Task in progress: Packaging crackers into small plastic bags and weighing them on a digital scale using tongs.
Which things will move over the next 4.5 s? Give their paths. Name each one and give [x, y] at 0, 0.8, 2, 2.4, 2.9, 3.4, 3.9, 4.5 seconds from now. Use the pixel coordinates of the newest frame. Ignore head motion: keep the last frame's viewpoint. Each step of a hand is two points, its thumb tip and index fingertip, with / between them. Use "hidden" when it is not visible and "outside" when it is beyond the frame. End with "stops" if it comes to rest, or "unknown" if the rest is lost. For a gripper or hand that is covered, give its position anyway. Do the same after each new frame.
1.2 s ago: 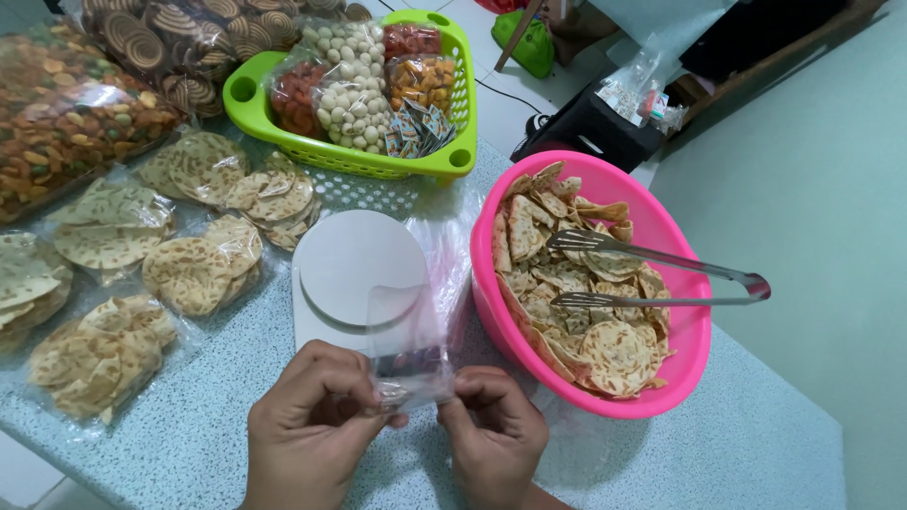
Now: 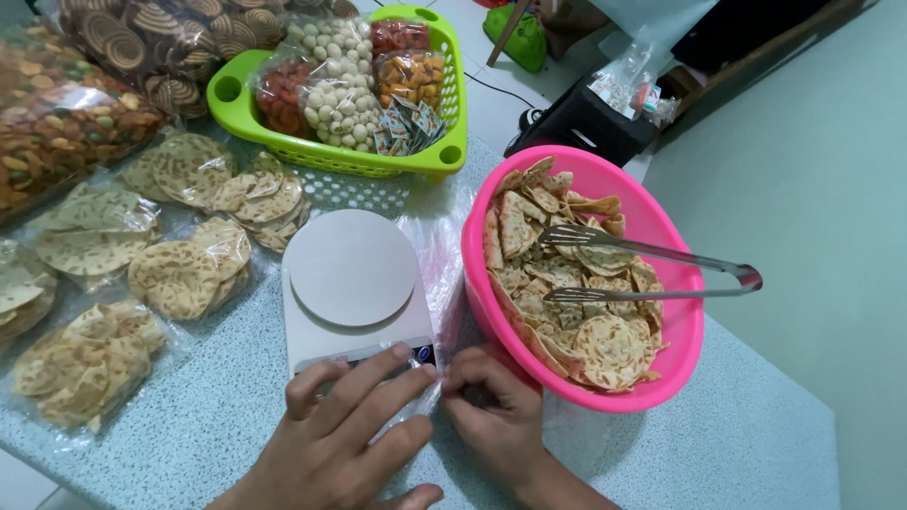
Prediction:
small clear plastic bag: [411, 390] [391, 440] [387, 430] [398, 429] [392, 419] [391, 411] [383, 396] [395, 409]
metal tongs: [652, 269] [652, 269] [749, 276] [746, 266] [784, 254] [742, 253] [796, 265] [676, 400]
round speckled cracker: [602, 256] [602, 256] [602, 256] [602, 256] [602, 256] [602, 256] [603, 245] [403, 397]
left hand: [446, 486]/[426, 420] [437, 493]/[427, 373] [420, 479]/[422, 388] [427, 486]/[417, 373] [424, 476]/[395, 361] [420, 468]/[383, 354] [420, 451]/[373, 339] [439, 451]/[370, 362]
right hand: [440, 387]/[451, 390] [588, 433]/[632, 347] [846, 283]/[847, 249] [735, 270]/[767, 232] [814, 242]/[799, 260] [761, 239]/[762, 258] [852, 259]/[842, 265] [634, 410]/[680, 355]

